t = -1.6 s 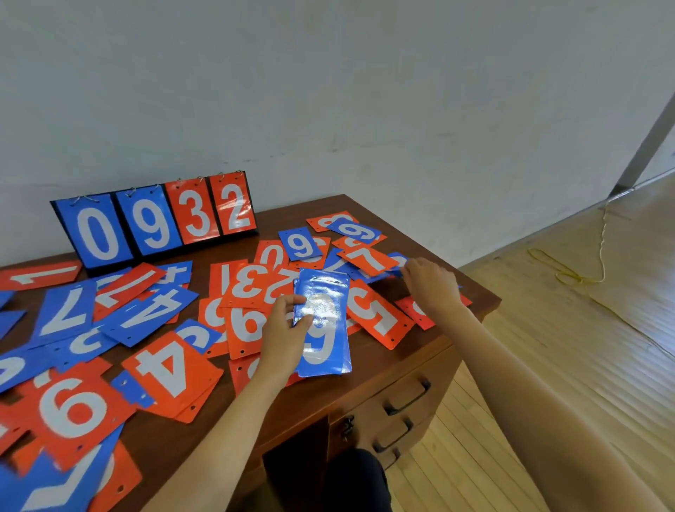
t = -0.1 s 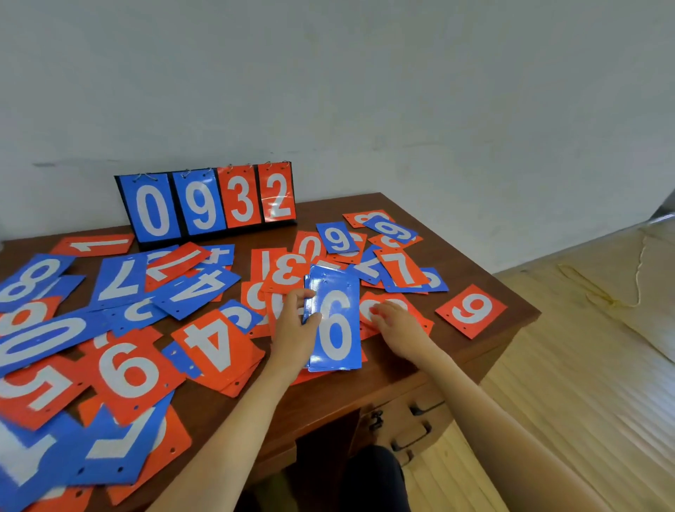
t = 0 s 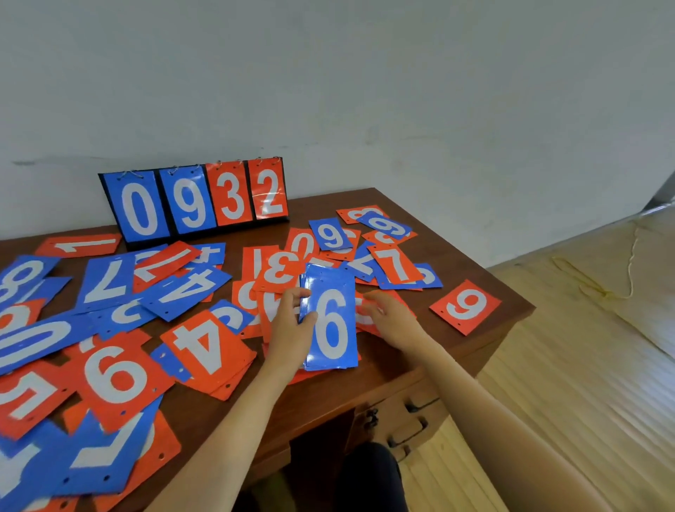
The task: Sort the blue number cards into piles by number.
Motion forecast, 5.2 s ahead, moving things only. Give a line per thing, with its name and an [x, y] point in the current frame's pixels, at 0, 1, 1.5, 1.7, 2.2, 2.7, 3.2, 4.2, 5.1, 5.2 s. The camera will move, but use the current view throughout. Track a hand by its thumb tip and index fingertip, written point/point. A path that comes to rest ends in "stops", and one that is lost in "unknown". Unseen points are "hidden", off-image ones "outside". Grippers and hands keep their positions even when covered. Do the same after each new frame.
stack of blue number cards: [330, 319] [326, 303] [290, 326] [283, 323] [269, 313] [280, 300] [270, 305] [273, 290] [260, 271] [257, 273]
blue 4 card: [360, 264] [366, 266] [349, 293] [307, 320] [276, 316] [286, 307] [274, 309] hidden hidden hidden
blue 8 card: [415, 277] [415, 277] [415, 277] [415, 277] [415, 277] [365, 252] [336, 266] [269, 292] [255, 268] [252, 271]
red 7 card: [394, 264] [376, 253] [373, 265] [372, 270] [370, 282] stops
left hand: [314, 307]/[312, 291] [313, 290]/[307, 276] [270, 311]/[272, 293] [262, 308]/[264, 292] [249, 299]/[246, 289] [265, 284]/[263, 278] [254, 290]/[254, 282] [255, 282]/[253, 268] [243, 262]/[240, 249] [239, 265]/[236, 251]
right hand: [366, 302]/[362, 293] [383, 269]/[383, 268] [360, 238]/[365, 247] [319, 270]/[328, 275] [341, 286]/[348, 280] [350, 272]/[352, 271] [338, 261]/[340, 261] [298, 243]/[311, 236] [325, 228]/[324, 220] [329, 223]/[327, 207]

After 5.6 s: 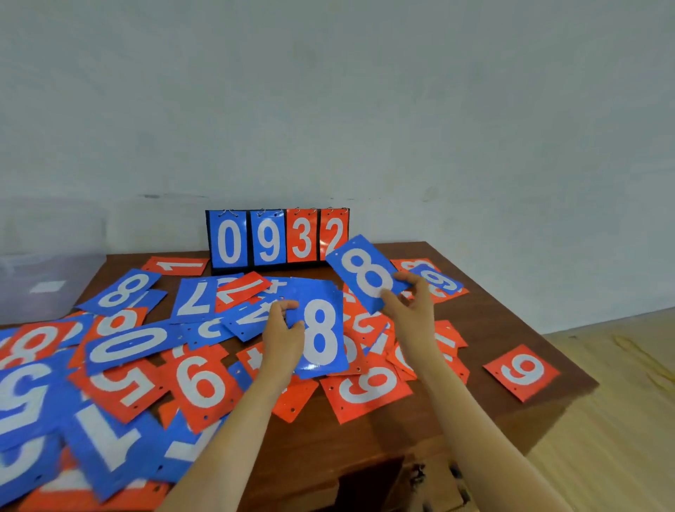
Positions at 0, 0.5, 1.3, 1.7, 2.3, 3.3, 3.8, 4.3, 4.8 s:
stack of blue number cards: [317, 328] [307, 343] [289, 350] [306, 347] [295, 346] [363, 333] [378, 297] [376, 292] [338, 317]
blue double-sided 9 and 8 card: [366, 273] [308, 319] [290, 341] [307, 340] [295, 337] hidden hidden hidden hidden
blue 2 card: hidden hidden [346, 351] [350, 347] hidden [371, 329] [379, 295] [377, 292] [339, 317]
blue double-sided 9 and 8 card: [438, 280] [438, 280] [438, 280] [438, 280] [438, 280] [438, 280] [437, 275] [422, 280] [393, 295]
red 3 card: hidden [395, 291] [395, 291] [395, 291] [395, 291] [395, 291] [395, 291] [395, 291] [379, 291]
left hand: [299, 320]/[299, 303] [292, 327]/[283, 313] [273, 345]/[271, 329] [289, 343]/[289, 325] [277, 339]/[275, 323] [356, 314]/[355, 302] [364, 285]/[369, 276] [365, 283]/[367, 273] [321, 306]/[326, 294]
right hand: [381, 290]/[391, 277] [323, 347]/[330, 341] [355, 329]/[358, 324] [353, 331]/[364, 318] [351, 324]/[352, 321] [393, 281]/[395, 285] [416, 282]/[430, 271] [422, 293]/[416, 289] [407, 290]/[401, 280]

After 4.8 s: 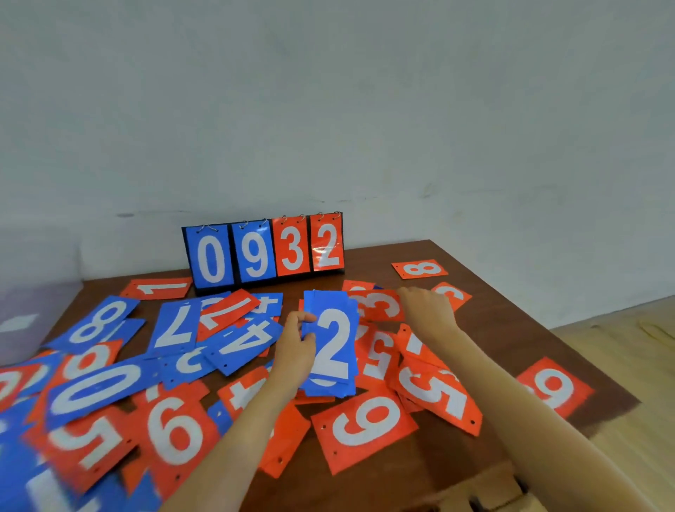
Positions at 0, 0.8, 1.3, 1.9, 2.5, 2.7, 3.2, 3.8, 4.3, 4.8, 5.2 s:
stack of blue number cards: [330, 343] [272, 399] [190, 417] [207, 416] [206, 419] [207, 420] [198, 406] [165, 397] [159, 399] [157, 397] [196, 410]
blue double-sided 9 and 8 card: [395, 307] [293, 381] [179, 421] [198, 419] [196, 421] [198, 422] [189, 407] hidden hidden hidden hidden
blue 2 card: hidden hidden hidden [293, 387] [304, 388] [296, 392] [266, 404] [164, 398] [157, 399] [155, 399] hidden
blue double-sided 4 and 3 card: [244, 342] [244, 342] [244, 342] [244, 342] [244, 342] [244, 342] [238, 345] [232, 348] [240, 344] [217, 359] [205, 397]
left hand: [310, 331]/[316, 317] [250, 387]/[254, 365] [168, 411]/[163, 391] [186, 412]/[181, 391] [185, 411]/[177, 393] [188, 411]/[181, 393] [178, 402]/[175, 381] [145, 395]/[136, 378] [137, 399]/[128, 383] [133, 394]/[124, 373] [184, 401]/[166, 383]
right hand: [408, 304]/[401, 291] [318, 358]/[321, 354] [278, 406]/[276, 380] [295, 387]/[302, 371] [282, 394]/[303, 378] [281, 385]/[295, 374] [254, 349]/[270, 342] [235, 337]/[241, 319] [225, 372]/[244, 359] [235, 326]/[232, 326] [213, 350]/[227, 359]

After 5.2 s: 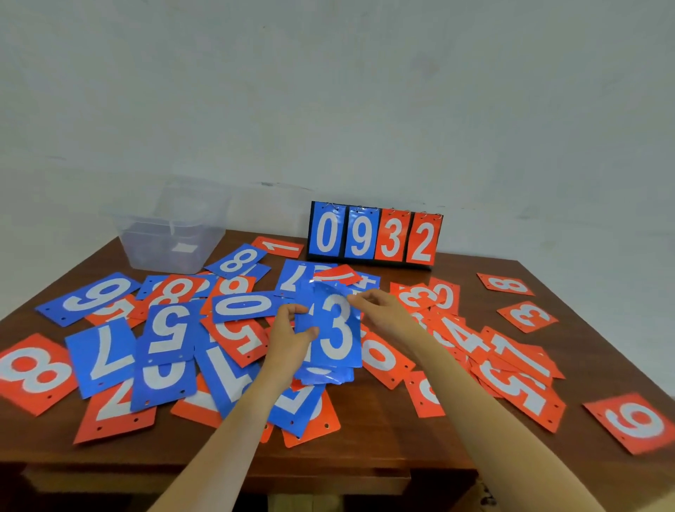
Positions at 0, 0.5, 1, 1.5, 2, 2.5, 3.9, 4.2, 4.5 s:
stack of blue number cards: [325, 334] [283, 314] [280, 314] [312, 313] [296, 311] [254, 298] [304, 300] [291, 295] [293, 297]
blue double-sided 4 and 3 card: [335, 325] [284, 314] [280, 313] [313, 314] hidden hidden hidden hidden hidden
blue 3 card: hidden [320, 307] [323, 300] [366, 290] [296, 307] [254, 296] hidden hidden hidden
blue double-sided 7 and 8 card: [295, 276] [295, 276] [295, 276] [295, 275] [295, 275] [295, 275] [304, 302] [291, 296] [293, 298]
red 7 card: [336, 276] [336, 276] [336, 276] [336, 276] [336, 276] [336, 276] [336, 276] [328, 287] [337, 293]
left hand: [318, 325]/[308, 308] [261, 319]/[263, 296] [258, 317]/[261, 294] [294, 317]/[299, 293] [278, 306]/[276, 292] [237, 296]/[236, 283] [293, 292]/[288, 278] [278, 287]/[273, 275] [279, 289]/[275, 276]
right hand: [347, 293]/[350, 305] [327, 316]/[319, 293] [336, 296]/[335, 287] [379, 286]/[377, 287] [315, 302]/[327, 301] [295, 298]/[295, 279] [329, 264]/[335, 255] [317, 287]/[328, 266] [319, 306]/[327, 290]

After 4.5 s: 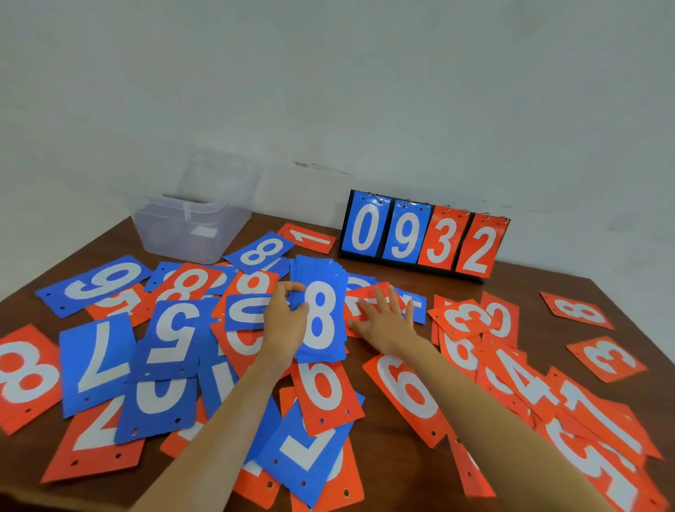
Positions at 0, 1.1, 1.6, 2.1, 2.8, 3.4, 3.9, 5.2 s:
stack of blue number cards: [319, 310] [327, 314] [326, 309] [309, 316] [286, 308] [302, 345] [268, 375] [252, 389]
blue 4 card: [411, 305] [413, 302] [410, 271] [310, 315] [282, 308] [295, 359] hidden hidden
blue 6 card: [360, 283] [360, 283] [360, 283] [354, 285] [349, 287] [344, 325] [272, 383] [259, 396]
red 6 card: [324, 387] [324, 387] [324, 387] [324, 387] [324, 387] [324, 387] [331, 358] [372, 346]
red 7 card: [371, 305] [371, 321] stops
left hand: [304, 299]/[300, 282] [313, 303]/[310, 287] [307, 299]/[307, 282] [292, 306]/[288, 291] [266, 304]/[267, 288] [293, 329]/[288, 312] [244, 369]/[239, 346] [233, 380]/[221, 357]
right hand: [349, 319]/[359, 298] [410, 282]/[406, 284] [426, 248]/[430, 249] [340, 285]/[344, 285] [350, 285]/[357, 273] [350, 312]/[367, 316] [339, 397]/[334, 370] [400, 372]/[375, 352]

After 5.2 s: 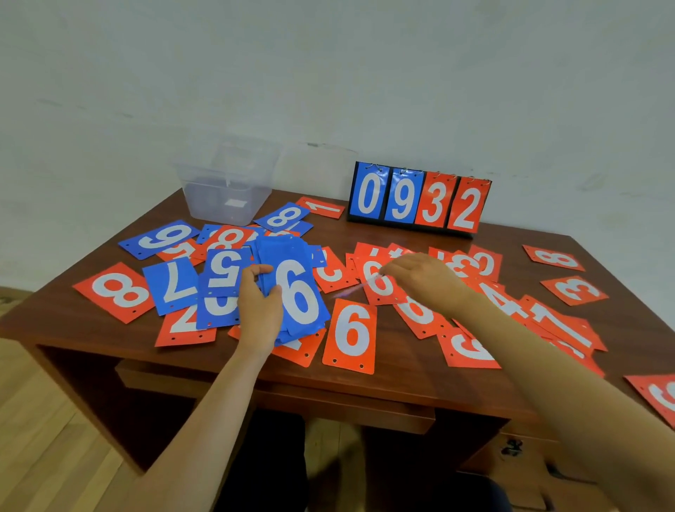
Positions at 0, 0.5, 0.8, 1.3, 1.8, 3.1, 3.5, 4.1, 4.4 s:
stack of blue number cards: [291, 288] [313, 292] [288, 269] [244, 230] [251, 233] [247, 254] [248, 256] [307, 252] [321, 265]
blue double-sided 7 and 6 card: hidden [323, 283] [286, 265] [244, 229] [251, 232] hidden hidden hidden hidden
blue 8 card: [282, 217] [282, 217] [282, 217] [281, 216] [291, 209] [249, 259] [251, 261] [308, 257] hidden
blue 0 card: [280, 248] [280, 248] [280, 248] [280, 248] [280, 248] [296, 259] [298, 255] [343, 263] [330, 266]
left hand: [277, 281]/[269, 265] [309, 279]/[296, 271] [273, 264]/[264, 249] [235, 229]/[226, 214] [242, 230]/[234, 217] [238, 253]/[226, 238] [239, 253]/[228, 238] [298, 254]/[302, 231] [320, 250]/[316, 234]
right hand: [397, 283]/[378, 269] [338, 290]/[346, 280] [304, 268]/[312, 250] [281, 210]/[294, 198] [310, 197]/[305, 178] [296, 256]/[300, 232] [304, 240]/[304, 234] [331, 236]/[329, 232] [313, 235]/[316, 219]

